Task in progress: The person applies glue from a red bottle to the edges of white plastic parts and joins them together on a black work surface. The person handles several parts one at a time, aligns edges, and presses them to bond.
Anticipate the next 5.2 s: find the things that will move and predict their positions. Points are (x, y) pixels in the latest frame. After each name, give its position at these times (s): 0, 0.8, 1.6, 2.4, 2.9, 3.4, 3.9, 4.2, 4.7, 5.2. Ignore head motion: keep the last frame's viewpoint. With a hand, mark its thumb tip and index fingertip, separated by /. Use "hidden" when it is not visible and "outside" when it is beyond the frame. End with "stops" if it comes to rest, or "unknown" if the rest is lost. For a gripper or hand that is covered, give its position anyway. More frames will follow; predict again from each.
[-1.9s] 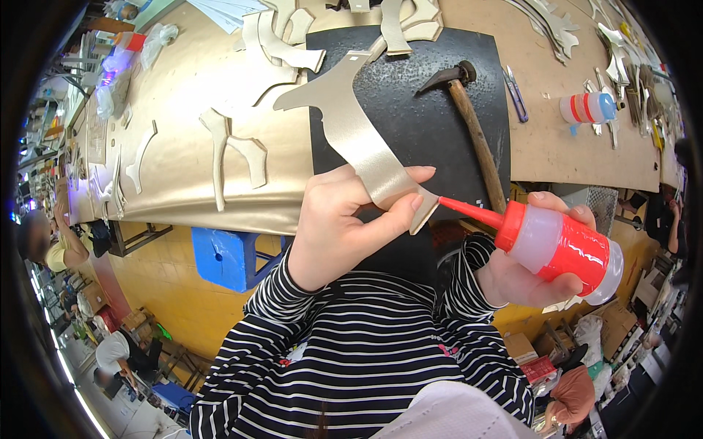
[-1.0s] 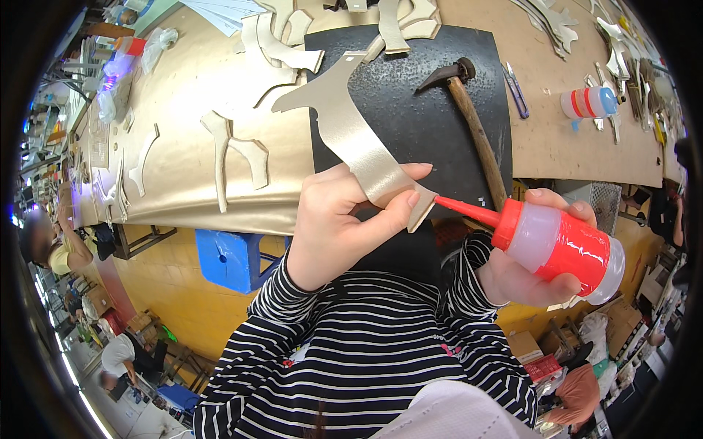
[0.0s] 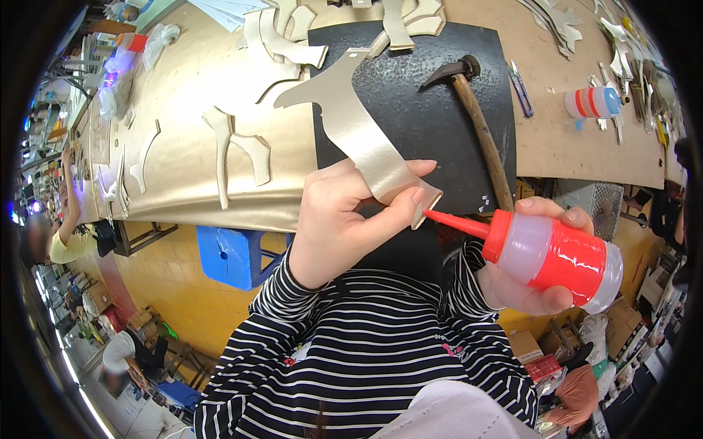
red glue bottle with red nozzle: (549, 256) (549, 254) (544, 260) (539, 270) (533, 275) (531, 273) (542, 268) (560, 264) (504, 264) (542, 257)
wide cream Y-shaped part: (353, 125) (350, 125) (350, 125) (346, 122) (342, 122) (344, 129) (340, 135) (343, 137) (369, 148) (358, 149)
left hand: (414, 196)/(422, 169) (412, 191)/(419, 168) (411, 189)/(418, 173) (406, 185)/(413, 167) (401, 182)/(411, 164) (403, 186)/(410, 167) (399, 190)/(408, 170) (398, 197)/(410, 170) (414, 213)/(428, 179) (401, 209)/(417, 180)
right hand: (558, 335)/(569, 218) (559, 334)/(572, 216) (544, 343)/(560, 222) (525, 347)/(548, 232) (506, 350)/(550, 240) (510, 344)/(549, 231) (519, 333)/(551, 221) (553, 338)/(573, 232) (487, 323)/(470, 261) (563, 306)/(527, 245)

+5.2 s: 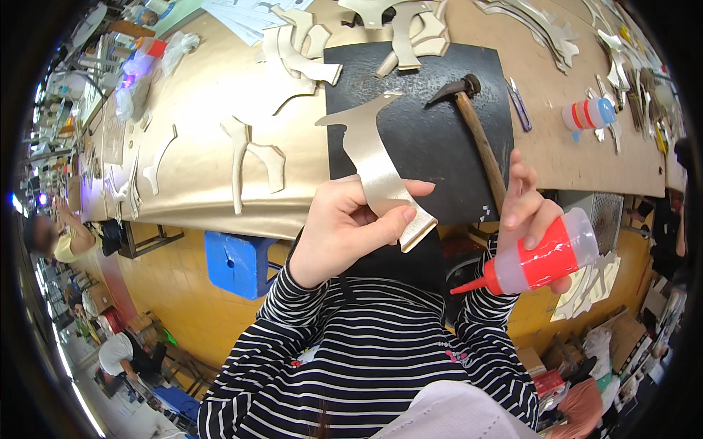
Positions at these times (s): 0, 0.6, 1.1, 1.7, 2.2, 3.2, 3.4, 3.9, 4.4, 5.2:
red glue bottle with red nozzle: (538, 256) (488, 198) (496, 190) (527, 212) (471, 234) (574, 263) (570, 271) (568, 274) (562, 278) (557, 279)
wide cream Y-shaped part: (370, 157) (194, 162) (205, 170) stops
wide cream Y-shaped part: (157, 159) (157, 159) (157, 159) (150, 128) (380, 157) (398, 162) (396, 169) (377, 172) (374, 171) (372, 168)
left hand: (408, 211)/(422, 186) (206, 151)/(215, 148) (184, 158)/(204, 170) (161, 131)/(154, 124) (365, 158)/(388, 120) (443, 196)/(451, 179) (446, 211)/(454, 192) (440, 221)/(448, 200) (436, 218)/(444, 198) (437, 217)/(445, 195)
right hand: (561, 302)/(524, 245) (518, 177)/(470, 150) (521, 164)/(474, 137) (563, 204)/(522, 176) (521, 237)/(423, 165) (597, 320)/(597, 233) (585, 340)/(599, 244) (575, 349)/(601, 251) (568, 351)/(596, 253) (559, 354)/(595, 252)

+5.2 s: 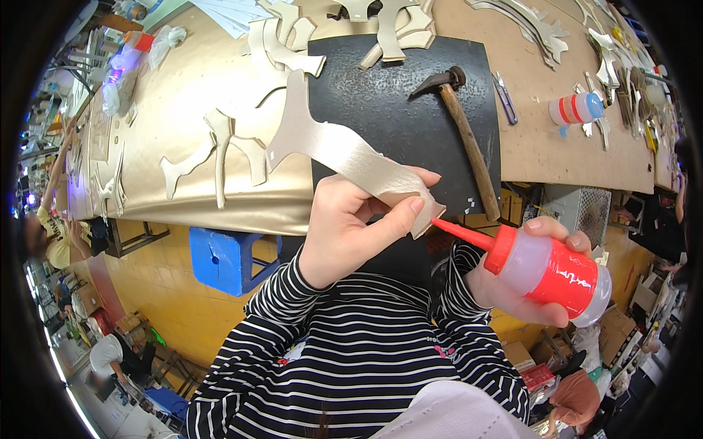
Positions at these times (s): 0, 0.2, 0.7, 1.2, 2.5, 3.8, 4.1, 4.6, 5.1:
red glue bottle with red nozzle: (545, 271) (544, 274) (543, 274) (538, 280) (537, 283) (533, 285) (529, 272) (523, 281) (523, 282)
left hand: (419, 207)/(427, 184) (418, 206)/(426, 184) (419, 207)/(425, 184) (416, 205)/(422, 185) (415, 206)/(422, 186) (405, 190)/(412, 171) (403, 184)/(410, 162) stops
right hand: (549, 348)/(584, 243) (545, 349)/(581, 244) (546, 347)/(582, 245) (536, 356)/(568, 250) (535, 370)/(562, 256) (537, 371)/(560, 256) (533, 359)/(556, 244) (524, 370)/(551, 250) (527, 365)/(550, 249)

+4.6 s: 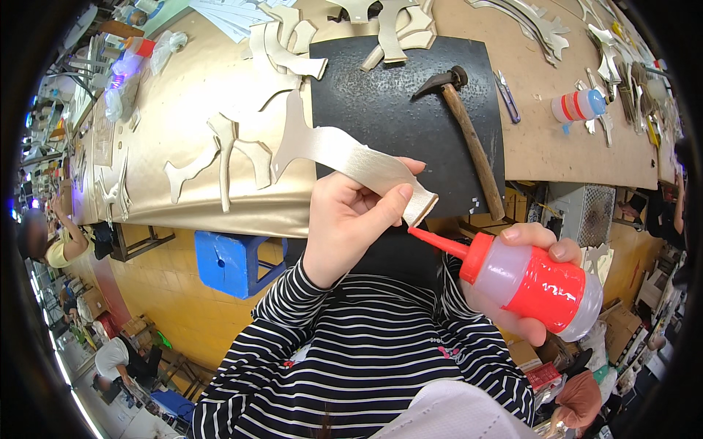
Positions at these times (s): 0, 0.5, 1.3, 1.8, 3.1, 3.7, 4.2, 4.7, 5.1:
red glue bottle with red nozzle: (527, 281) (528, 281) (533, 279) (551, 252) (513, 269) (516, 197) (298, 169) (164, 114) (155, 117)
left hand: (409, 190)/(412, 167) (406, 190)/(413, 167) (407, 193)/(413, 173) (404, 194)/(411, 173) (392, 176)/(403, 162) (439, 211)/(446, 190) (313, 195)/(288, 134) (160, 109)/(155, 105) (173, 146)/(165, 136)
right hand: (530, 370)/(555, 249) (533, 365)/(554, 248) (519, 356)/(562, 248) (566, 314)/(591, 225) (544, 303)/(502, 269) (542, 176)/(491, 157) (375, 185)/(329, 179) (365, 251)/(360, 216) (368, 204)/(361, 193)

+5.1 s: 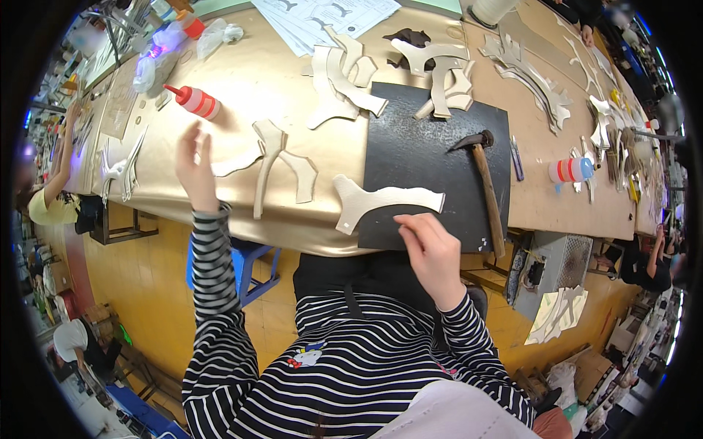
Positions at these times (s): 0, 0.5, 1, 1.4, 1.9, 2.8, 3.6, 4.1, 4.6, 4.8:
wide cream Y-shaped part: (235, 162) (235, 162) (235, 162) (235, 162) (235, 162) (235, 162) (228, 166) (319, 195) (537, 244) (611, 251)
wide cream Y-shaped part: (386, 198) (404, 196) (516, 210) (578, 227) (565, 196) (578, 214) stops
left hand: (212, 137)/(203, 125) (379, 209)/(386, 195) (444, 224)/(465, 208) (420, 245)/(434, 239) (415, 268)/(425, 263) (299, 167)/(305, 152) (242, 166)/(236, 155) (335, 216)/(335, 214) (409, 235)/(432, 234) (395, 226)/(414, 221)
right hand: (404, 232)/(401, 222) (399, 266)/(398, 250) (529, 238)/(517, 240) (579, 239)/(577, 234) (566, 212)/(565, 209) (569, 236)/(566, 232) (553, 209)/(540, 206) (411, 225)/(396, 211) (553, 285)/(551, 273) (597, 282)/(599, 271)

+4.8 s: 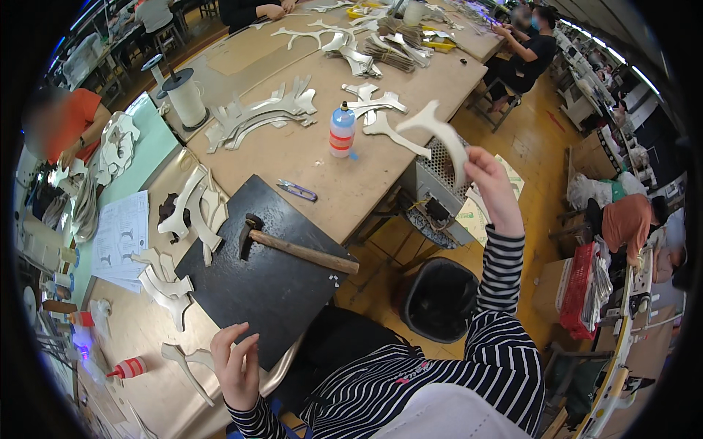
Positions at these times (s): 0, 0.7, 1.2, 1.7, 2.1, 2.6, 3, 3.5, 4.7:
wide cream Y-shaped part: (440, 131) (397, 129) (392, 139) stops
narrow cream Y-shaped part: (186, 370) (186, 370) (186, 370) (186, 370) (186, 370) (180, 369) (272, 317) (333, 311) (438, 126)
left hand: (255, 349)/(254, 339) (269, 358)/(269, 350) (274, 348)/(276, 339) (189, 368)/(183, 356) (196, 371)/(187, 365) (188, 373)/(186, 369) (269, 340)/(263, 317) (336, 318)/(311, 277) (283, 347)/(284, 335)
right hand: (465, 164)/(457, 155) (425, 130)/(417, 130) (419, 139)/(416, 135) (442, 103)/(442, 101) (417, 158)/(411, 151) (337, 260)/(320, 252) (297, 319)/(275, 314) (344, 294)/(342, 286) (437, 130)/(442, 128)

